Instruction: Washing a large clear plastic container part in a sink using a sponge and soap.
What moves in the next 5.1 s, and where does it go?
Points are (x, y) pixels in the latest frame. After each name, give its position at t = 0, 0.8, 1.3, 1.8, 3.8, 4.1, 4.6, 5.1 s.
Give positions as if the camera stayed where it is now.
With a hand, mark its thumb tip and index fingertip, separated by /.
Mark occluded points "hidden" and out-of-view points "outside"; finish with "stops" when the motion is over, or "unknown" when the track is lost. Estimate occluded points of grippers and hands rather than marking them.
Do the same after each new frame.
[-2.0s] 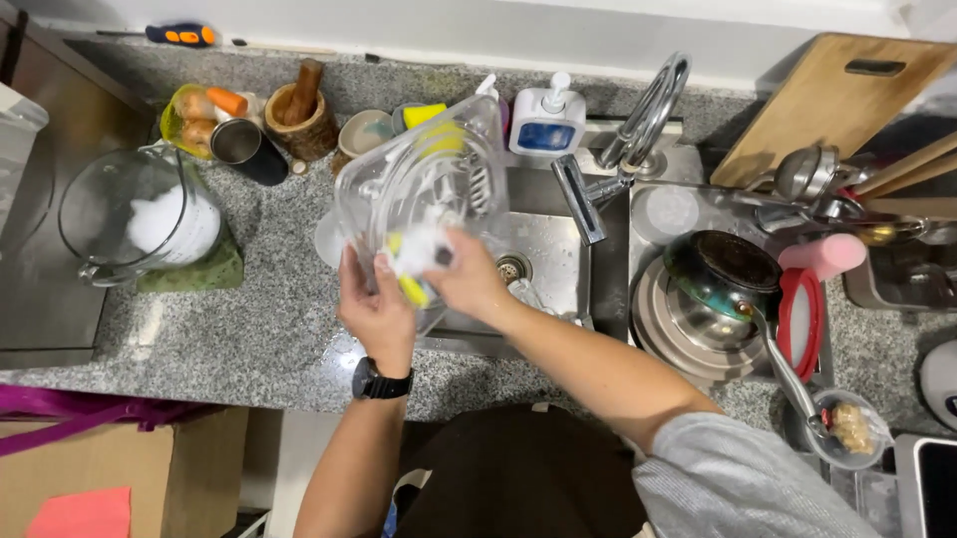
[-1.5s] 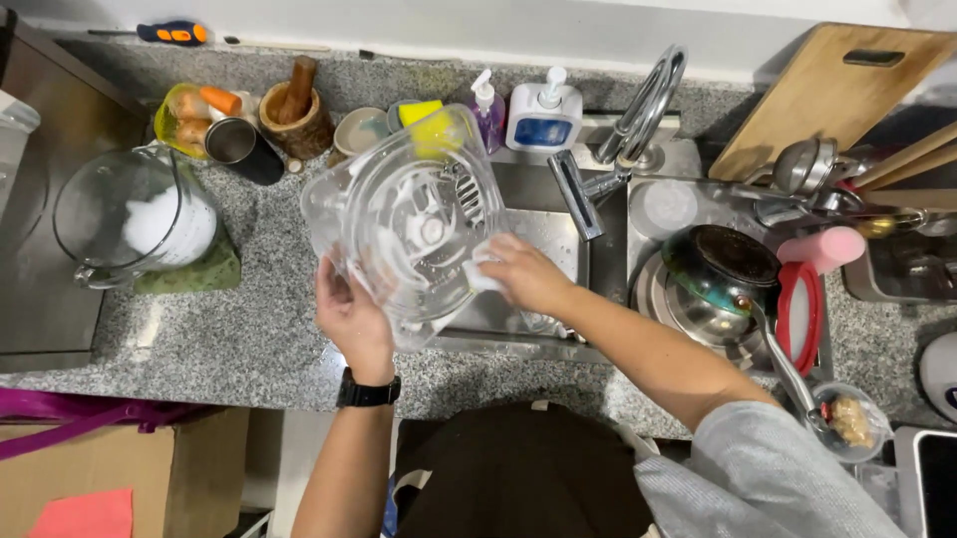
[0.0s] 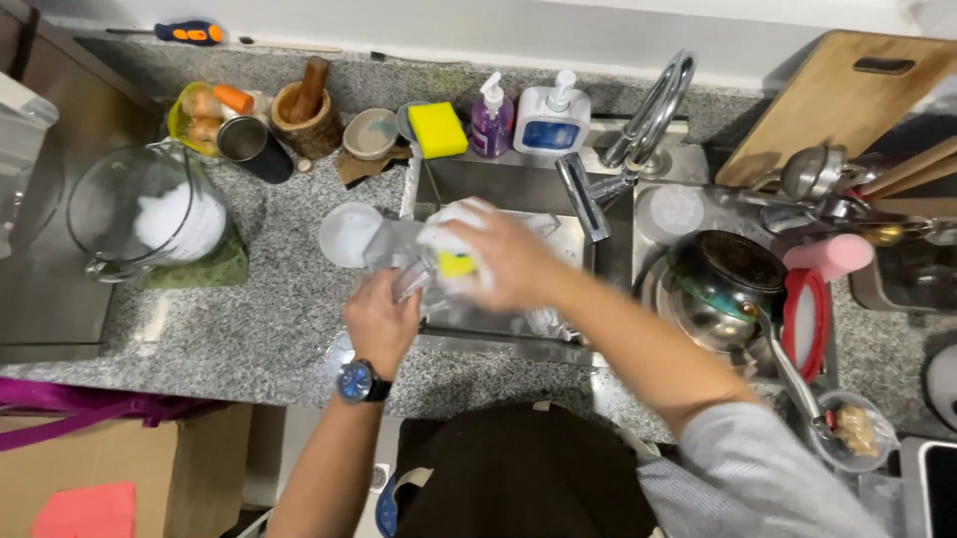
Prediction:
clear plastic food processor lid: (456, 269) (452, 263) (384, 244) (377, 236) (373, 254) (336, 299) (246, 382) (317, 288)
soapy yellow and green sponge: (455, 254) (427, 237) (507, 232) (503, 213) (492, 232) (474, 196) (351, 237) (435, 223)
left hand: (415, 283)/(399, 284) (393, 297)/(386, 302) (335, 314)/(325, 298) (328, 316)/(323, 304) (326, 325)/(339, 278) (279, 370)/(290, 356) (163, 501)/(198, 462) (267, 359)/(287, 343)
right hand: (441, 287)/(431, 244) (417, 253)/(404, 234) (491, 240)/(520, 213) (497, 218)/(517, 193) (515, 228)/(481, 214) (486, 201)/(471, 162) (359, 237)/(346, 241) (425, 232)/(418, 198)

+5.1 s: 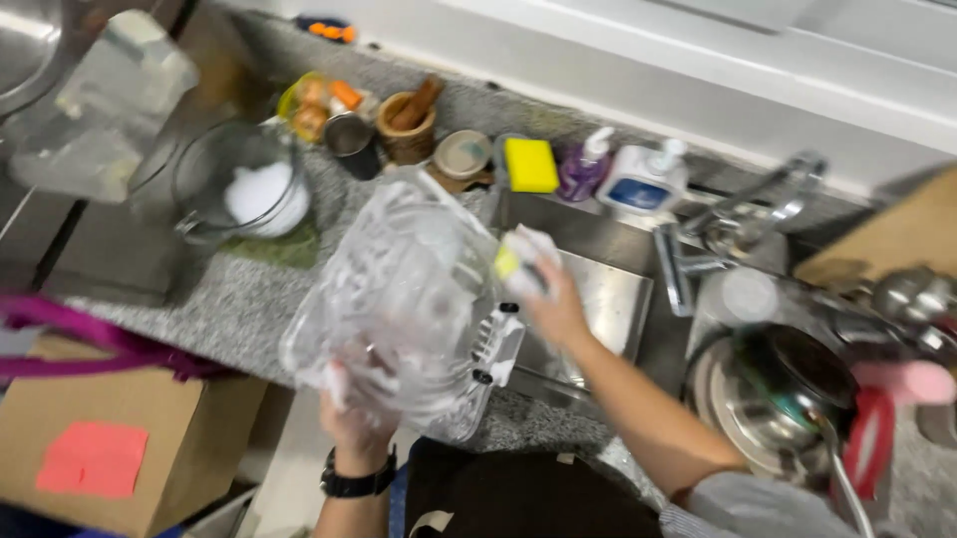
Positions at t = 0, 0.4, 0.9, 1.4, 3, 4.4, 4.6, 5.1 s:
clear plastic food processor lid: (401, 306) (460, 297) (495, 332) (497, 332) (415, 270) (509, 315) (502, 308) (487, 300)
soapy yellow and green sponge: (520, 265) (532, 280) (509, 264) (479, 279) (542, 232) (483, 274) (553, 231) (479, 288)
left hand: (340, 366)/(362, 354) (389, 335)/(406, 334) (447, 363)/(456, 336) (450, 355)/(453, 328) (355, 358)/(383, 349) (482, 334)/(459, 353) (469, 320)/(467, 341) (448, 316)/(456, 310)
right hand: (509, 272)/(508, 236) (530, 283)/(539, 237) (489, 266)/(465, 265) (506, 304)/(466, 278) (526, 255)/(519, 203) (499, 271)/(495, 235) (521, 282)/(519, 212) (529, 317)/(519, 288)

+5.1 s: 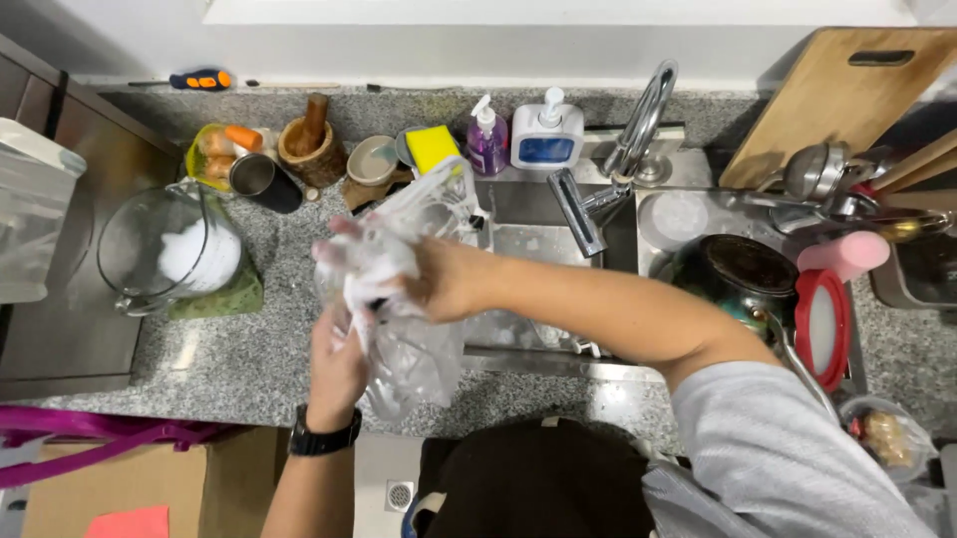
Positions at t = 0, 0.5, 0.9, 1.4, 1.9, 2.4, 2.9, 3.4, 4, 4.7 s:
clear plastic food processor lid: (404, 287) (385, 304) (394, 283) (397, 299) (405, 310) (371, 297) (368, 271) (384, 290) (356, 272) (359, 279)
soapy yellow and green sponge: (377, 276) (421, 194) (469, 221) (467, 234) (504, 252) (498, 243) (477, 198) (481, 187) (485, 201) (504, 249)
left hand: (366, 312)/(378, 304) (369, 351)/(350, 367) (375, 370)/(367, 381) (387, 359)/(380, 345) (377, 364)/(376, 359) (344, 370)/(332, 390) (358, 370)/(329, 329) (339, 377)/(336, 401) (321, 371)/(274, 348) (276, 338)/(288, 338)
right hand: (434, 291)/(418, 267) (415, 222)/(400, 184) (478, 230)/(471, 197) (477, 251)/(473, 227) (502, 269)/(509, 240) (498, 252)/(487, 225) (468, 203)/(466, 175) (481, 205)/(477, 164) (474, 206)/(467, 179) (492, 237)/(479, 233)

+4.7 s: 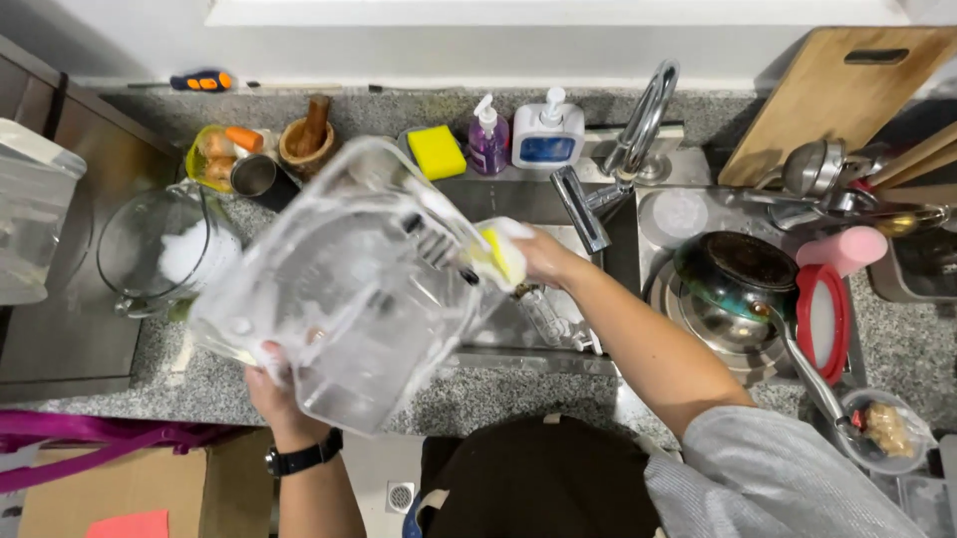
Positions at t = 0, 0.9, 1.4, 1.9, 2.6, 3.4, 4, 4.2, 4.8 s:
clear plastic food processor lid: (356, 284) (373, 246) (386, 251) (369, 237) (379, 259) (353, 236) (356, 269) (397, 271) (478, 287)
soapy yellow and green sponge: (501, 251) (440, 250) (453, 255) (461, 306) (503, 261) (483, 207) (477, 347) (508, 332) (521, 286)
left hand: (273, 346)/(285, 345) (346, 341)/(333, 316) (369, 328)/(367, 325) (318, 330)/(323, 339) (320, 324)/(336, 342) (330, 341)/(339, 329) (371, 300)/(321, 270) (422, 303)/(360, 290) (457, 271)/(456, 275)
right hand: (488, 239)/(475, 235) (445, 273)/(436, 236) (443, 304)/(437, 273) (459, 332)/(446, 275) (485, 298)/(482, 279) (472, 239)/(479, 203) (458, 373)/(449, 343) (494, 348)/(499, 327) (540, 322)/(511, 294)

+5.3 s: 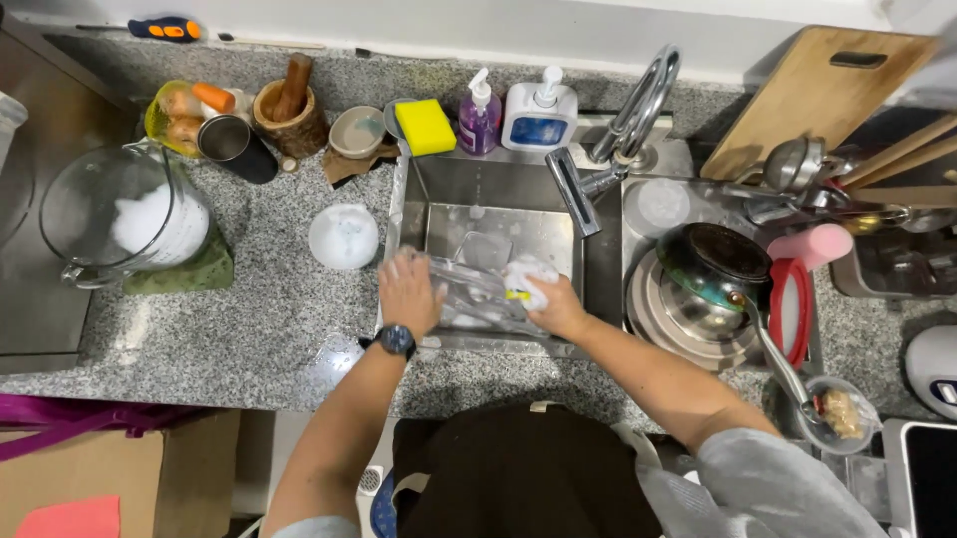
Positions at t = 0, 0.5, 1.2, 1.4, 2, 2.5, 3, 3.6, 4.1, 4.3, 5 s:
clear plastic food processor lid: (471, 284) (485, 293) (478, 305) (475, 310) (474, 303) (470, 314) (472, 310) (478, 315) (470, 306) stops
soapy yellow and green sponge: (525, 284) (525, 303) (497, 287) (466, 319) (475, 310) (479, 316) (477, 314) (475, 313) (474, 304) stops
left hand: (445, 288)/(427, 261) (456, 297)/(463, 282) (439, 324)/(457, 307) (444, 333)/(457, 310) (443, 327)/(445, 332) (442, 328)/(446, 324) (438, 320)/(440, 322) stops
right hand: (522, 308)/(515, 280) (513, 332)/(507, 308) (499, 305)/(489, 288) (473, 345)/(472, 311) (472, 336)/(476, 331) (470, 328)/(483, 328) (461, 320)/(475, 324) (480, 316)/(489, 314) (473, 301)/(480, 302) (479, 315)/(487, 308) (466, 315)/(482, 311)

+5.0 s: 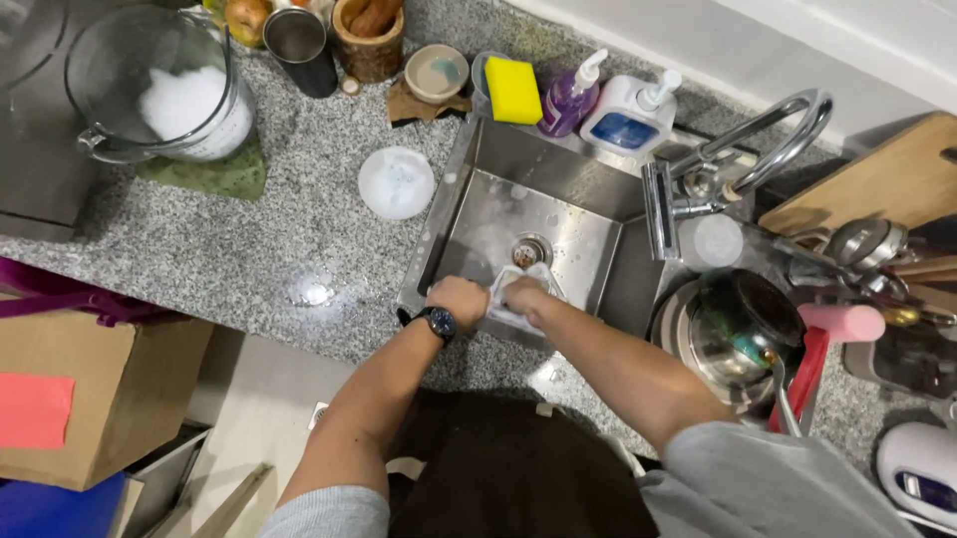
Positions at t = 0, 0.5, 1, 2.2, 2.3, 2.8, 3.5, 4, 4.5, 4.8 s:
soapy yellow and green sponge: (510, 290) (530, 279) (528, 271) (531, 281) (530, 279) (522, 283) (519, 294) (513, 283) (524, 285) (529, 279)
right hand: (494, 302)/(507, 302) (543, 303)/(544, 304) (533, 295)/(522, 289) (521, 309)/(505, 291) (523, 312)/(506, 290) (505, 299)/(499, 289) (512, 338)/(522, 336) (497, 320)/(514, 323) (485, 292)/(489, 300) (490, 289)/(502, 304)

